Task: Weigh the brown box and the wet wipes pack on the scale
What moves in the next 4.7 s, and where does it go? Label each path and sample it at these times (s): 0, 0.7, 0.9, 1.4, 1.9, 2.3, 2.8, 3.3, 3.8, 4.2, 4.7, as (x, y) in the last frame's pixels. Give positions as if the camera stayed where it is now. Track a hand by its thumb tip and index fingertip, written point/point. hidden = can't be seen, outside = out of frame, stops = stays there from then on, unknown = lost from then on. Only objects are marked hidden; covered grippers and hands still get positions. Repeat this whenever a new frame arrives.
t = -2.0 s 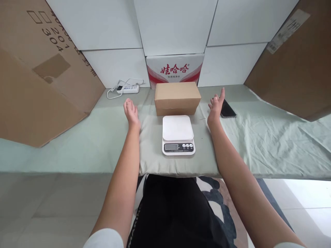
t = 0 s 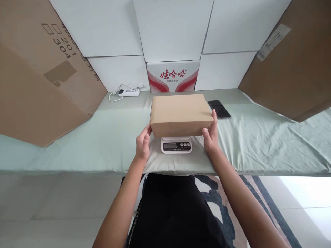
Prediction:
small brown cardboard box: (181, 116) (181, 116) (182, 116) (182, 116) (182, 116) (182, 116) (182, 116) (180, 90) (176, 101) stops
left hand: (147, 133)/(153, 122) (147, 132)/(154, 122) (146, 133)/(150, 120) (146, 133)/(151, 120) (147, 133)/(151, 121) (147, 133)/(153, 121) (149, 133)/(154, 121) (146, 105)/(153, 100) (153, 106)/(156, 104) (154, 106)/(157, 105) (146, 105)/(149, 102)
right hand: (202, 130)/(212, 110) (204, 128)/(208, 111) (207, 128)/(213, 110) (208, 127)/(213, 110) (208, 127)/(211, 110) (207, 126)/(210, 110) (207, 126)/(210, 110) (205, 101)/(211, 82) (192, 103)/(196, 93) (190, 103)/(195, 94) (196, 102)/(200, 95)

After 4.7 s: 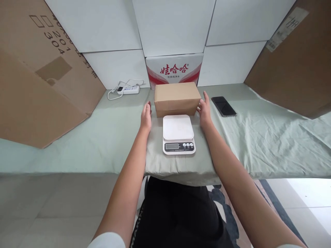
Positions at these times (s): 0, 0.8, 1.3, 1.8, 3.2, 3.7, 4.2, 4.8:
small brown cardboard box: (177, 99) (181, 97) (180, 116) (178, 115) (175, 92) (176, 98) (175, 99) (176, 91)
left hand: (146, 103)/(150, 100) (149, 117)/(154, 106) (148, 135)/(153, 122) (139, 134)/(147, 122) (147, 101)/(155, 100) (151, 105)/(157, 104) (148, 103)/(154, 102) (150, 107)/(154, 100)
right hand: (200, 99)/(203, 92) (207, 106)/(207, 89) (209, 128)/(210, 109) (207, 128)/(210, 108) (196, 96)/(199, 80) (192, 101)/(197, 90) (195, 101)/(199, 89) (196, 101)/(203, 85)

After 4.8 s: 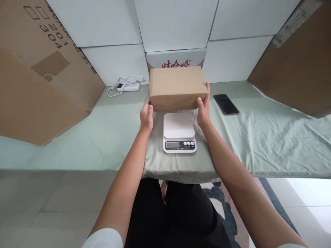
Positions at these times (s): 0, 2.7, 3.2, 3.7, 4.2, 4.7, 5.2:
small brown cardboard box: (177, 88) (177, 98) (177, 98) (178, 97) (177, 92) (182, 112) (183, 113)
left hand: (150, 104)/(154, 97) (153, 103)/(156, 105) unknown
right hand: (197, 99)/(205, 82) (199, 96)/(200, 87) (200, 97)/(201, 87) (199, 98)/(199, 88) (199, 96)/(204, 82) (210, 124)/(215, 103) (216, 122)/(217, 102)

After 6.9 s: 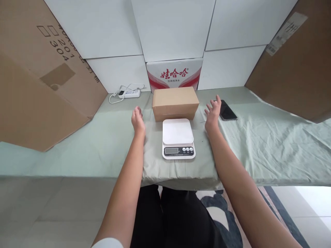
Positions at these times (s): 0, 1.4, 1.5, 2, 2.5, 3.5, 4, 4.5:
small brown cardboard box: (175, 103) (175, 104) (175, 101) (183, 117) (182, 119) (177, 99) (175, 101) (176, 104)
left hand: (134, 107)/(141, 105) (150, 109)/(157, 108) (151, 109)/(157, 107) (150, 134)/(155, 123) (150, 137)/(155, 126) (145, 115)/(152, 108) (150, 108)/(155, 108) unknown
right hand: (214, 101)/(216, 95) (194, 106)/(193, 96) (195, 104)/(195, 94) (207, 131)/(213, 112) (208, 132)/(212, 113) (205, 110)/(210, 91) (194, 105)/(197, 92) (206, 103)/(211, 92)

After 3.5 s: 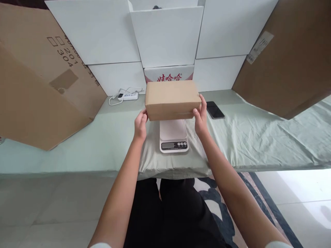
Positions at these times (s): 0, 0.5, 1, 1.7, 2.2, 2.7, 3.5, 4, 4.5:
small brown cardboard box: (172, 100) (171, 102) (172, 105) (171, 105) (172, 100) (174, 115) stops
right hand: (194, 109)/(199, 93) (186, 105)/(189, 94) (197, 104)/(201, 94) (189, 106)/(190, 97) (190, 105)/(195, 91) (196, 124)/(202, 105) (196, 127)/(202, 108) (198, 127)/(202, 108) (198, 126)/(198, 109)

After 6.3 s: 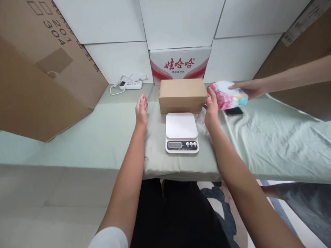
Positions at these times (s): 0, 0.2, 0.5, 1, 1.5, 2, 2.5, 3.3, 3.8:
small brown cardboard box: (183, 95) (183, 95) (183, 95) (182, 90) (186, 102) (186, 110) stops
left hand: (140, 96)/(145, 92) (146, 98)/(150, 94) (154, 101)/(158, 97) (156, 101)/(160, 94) (153, 121)/(157, 108) (153, 128)/(156, 114) (154, 130)/(157, 115) (152, 128)/(158, 114) (151, 129)/(158, 115)
right hand: (208, 98)/(209, 87) (204, 100)/(207, 87) (203, 99)/(207, 88) (202, 99)/(206, 85) (213, 117)/(222, 95) (214, 123)/(221, 102) (215, 123)/(220, 103) (218, 121)/(220, 102) (218, 121)/(221, 101)

